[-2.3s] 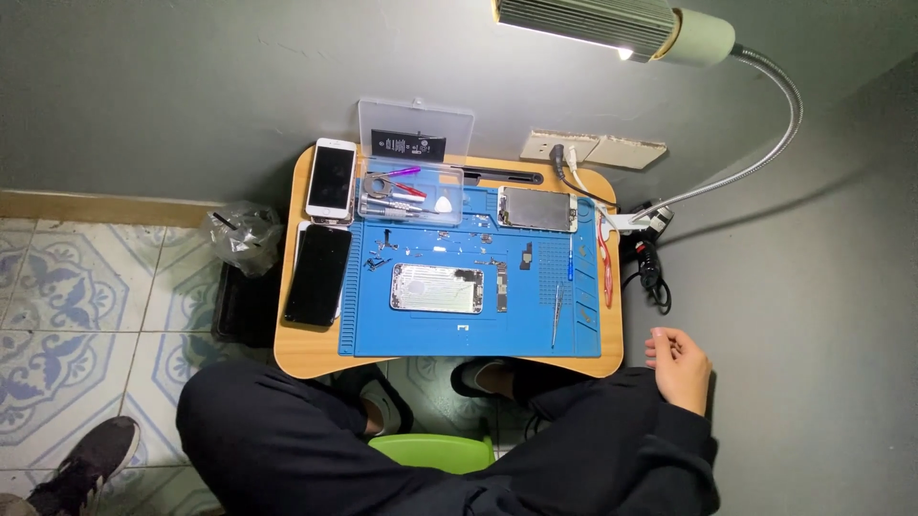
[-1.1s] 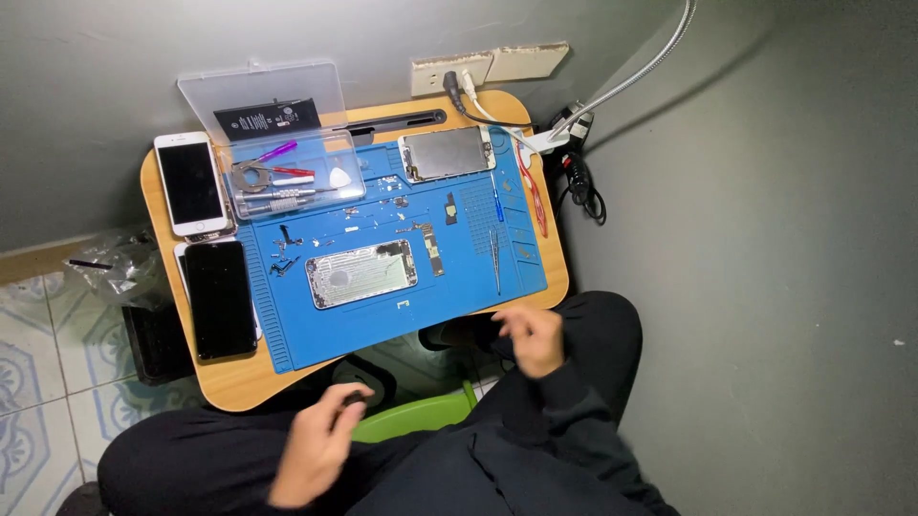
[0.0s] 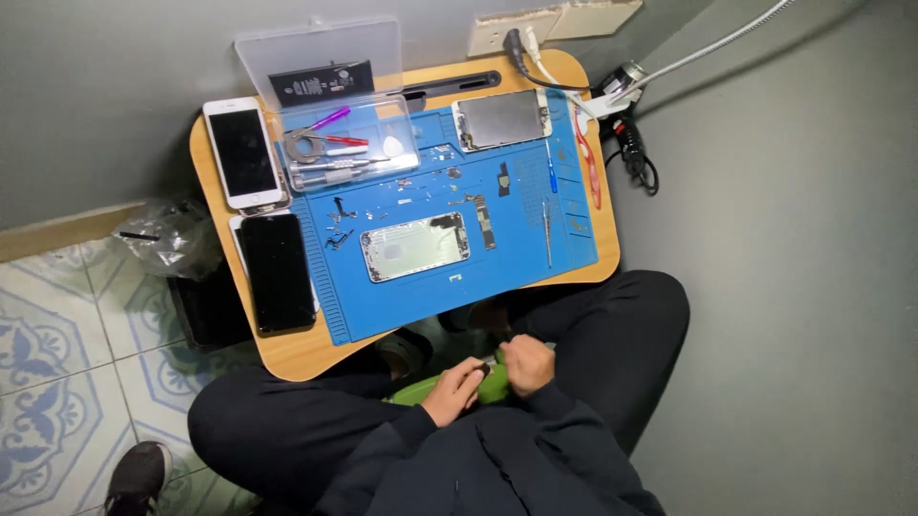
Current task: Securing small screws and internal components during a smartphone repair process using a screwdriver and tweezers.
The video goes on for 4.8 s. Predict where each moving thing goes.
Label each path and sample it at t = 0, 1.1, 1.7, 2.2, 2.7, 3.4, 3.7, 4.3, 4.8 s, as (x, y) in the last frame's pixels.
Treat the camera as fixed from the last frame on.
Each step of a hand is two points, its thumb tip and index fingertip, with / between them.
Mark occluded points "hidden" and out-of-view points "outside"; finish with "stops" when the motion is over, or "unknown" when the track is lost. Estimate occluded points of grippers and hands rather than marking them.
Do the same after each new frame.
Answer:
small black gadget: (483, 368) (616, 494) hidden hidden hidden hidden (466, 359) (462, 362) (462, 366)
left hand: (485, 373)/(489, 381) (630, 478)/(657, 486) outside outside outside (545, 404)/(552, 386) (476, 370)/(469, 356) stops
right hand: (505, 352)/(516, 367) (643, 267)/(639, 269) (646, 269)/(643, 269) (646, 268)/(643, 269) (647, 268)/(644, 268) (603, 303)/(591, 313) (476, 350)/(487, 369) (464, 344)/(471, 367) (466, 345)/(472, 368)

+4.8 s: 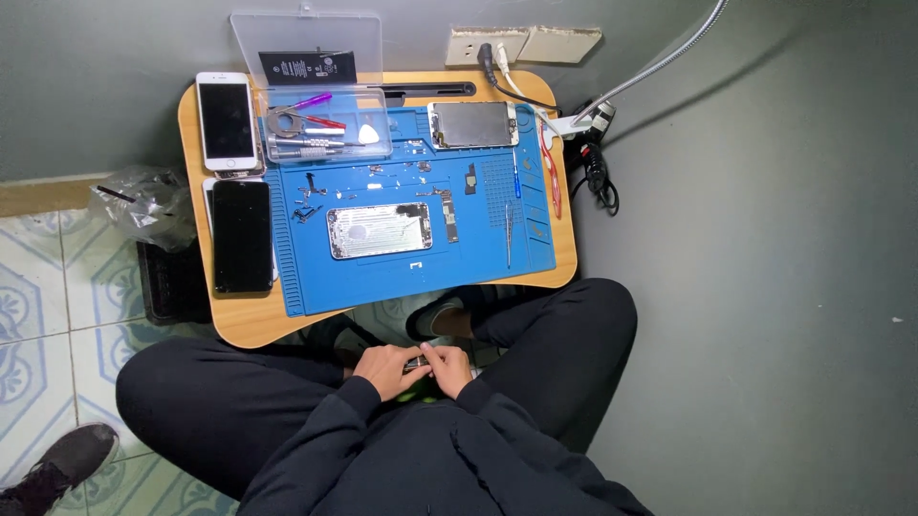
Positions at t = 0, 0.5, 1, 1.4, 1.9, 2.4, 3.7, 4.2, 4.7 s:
small black gadget: (416, 364) (411, 366) (404, 348) (399, 352) (389, 366) (397, 364) (412, 371) hidden hidden
small dark brown piece: hidden hidden (431, 357) (504, 307) (558, 205) (539, 224) hidden hidden hidden
left hand: (425, 366)/(420, 357) (414, 374)/(420, 352) (422, 365)/(414, 330) (422, 363)/(412, 332) (404, 370)/(400, 354) (413, 370)/(405, 349) (420, 376)/(405, 378) (410, 312)/(391, 329) (403, 308)/(385, 323)
right hand: (424, 345)/(427, 370) (414, 361)/(418, 355) (428, 364)/(424, 350) (479, 309)/(489, 289) (534, 210)/(567, 180) (505, 239)/(527, 212) (422, 363)/(414, 345) (422, 334)/(426, 350) (527, 212)/(530, 228)

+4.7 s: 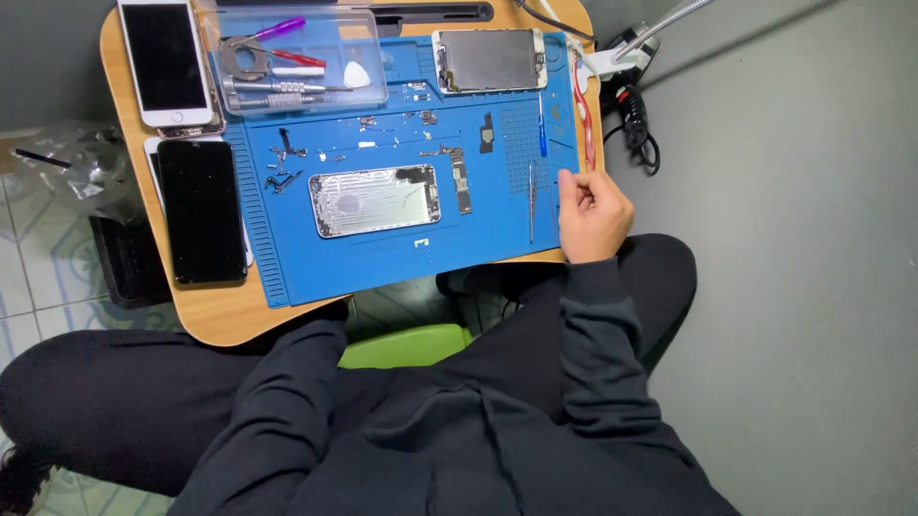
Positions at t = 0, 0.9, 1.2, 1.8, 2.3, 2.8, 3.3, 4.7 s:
metal tweezers: (532, 202) (532, 196) (538, 206) (556, 218) (486, 223) (472, 222) stops
left hand: (399, 291)/(379, 309) (383, 288)/(367, 307) (375, 292)/(360, 311) (421, 232)/(417, 193) stops
right hand: (553, 182)/(555, 203) (531, 207)/(531, 200) (534, 212)/(529, 208) (535, 206)/(546, 194) (467, 213)/(467, 213) (457, 212)/(458, 212) (448, 214)/(445, 211) (449, 213)/(443, 210)

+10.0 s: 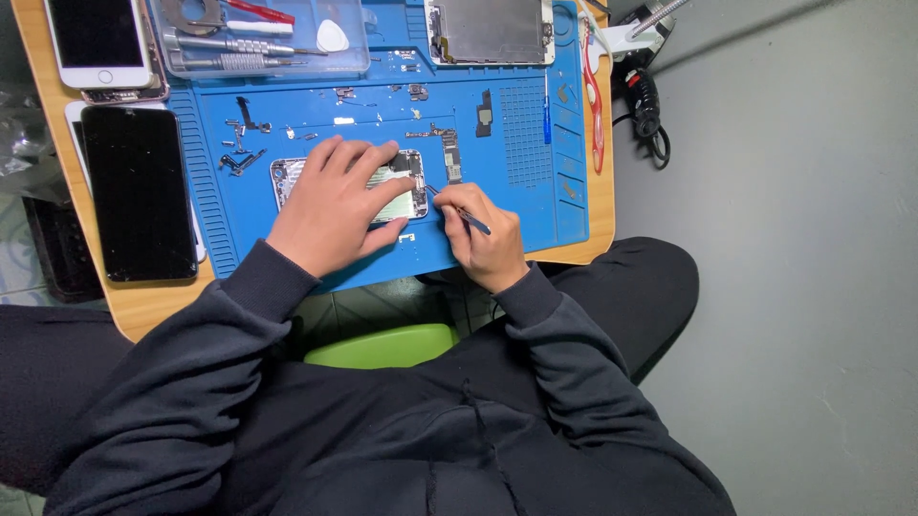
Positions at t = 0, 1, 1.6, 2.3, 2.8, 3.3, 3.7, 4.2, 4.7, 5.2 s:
metal tweezers: (463, 215) (476, 225) (467, 227) (466, 214) (464, 219) (464, 219) (466, 217) (465, 218) (468, 216) (473, 198)

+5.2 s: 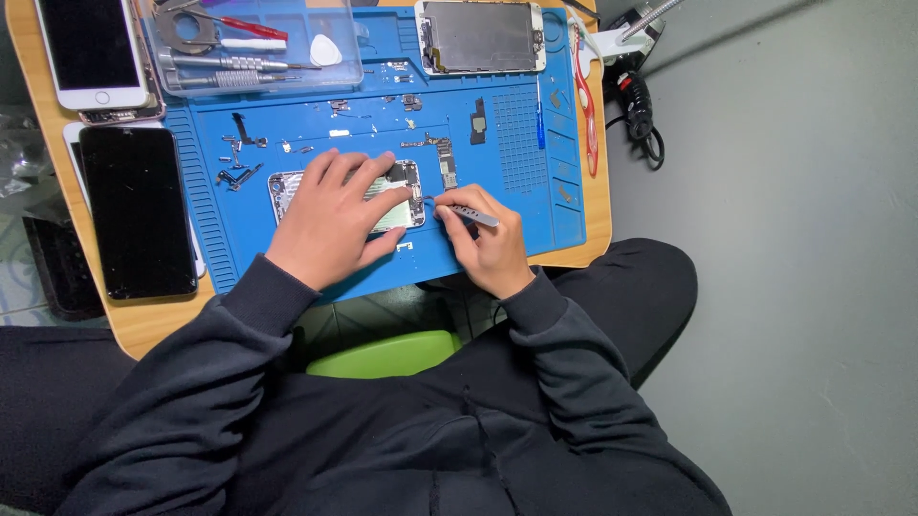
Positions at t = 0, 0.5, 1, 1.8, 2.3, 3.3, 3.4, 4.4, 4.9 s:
metal tweezers: (465, 212) (543, 197) (525, 188) (523, 173) stops
blue-handled screwdriver: (541, 120) (541, 120) (541, 120) (541, 113) (466, 196) (441, 203) (453, 195) (461, 194) (462, 197)
left hand: (402, 228)/(403, 196) (400, 229)/(402, 198) (401, 227)/(402, 196) (401, 229)/(402, 197) (401, 227)/(401, 196) (397, 228)/(399, 196) (399, 227)/(400, 194) (417, 210)/(423, 204) (417, 209)/(420, 212)
right hand: (444, 206)/(436, 205) (518, 177)/(511, 171) (510, 201)/(520, 169) (541, 126)/(549, 132) (457, 190)/(455, 188) (431, 201)/(434, 203) (447, 194)/(441, 201) (484, 184)/(464, 189) (486, 187)/(467, 192)

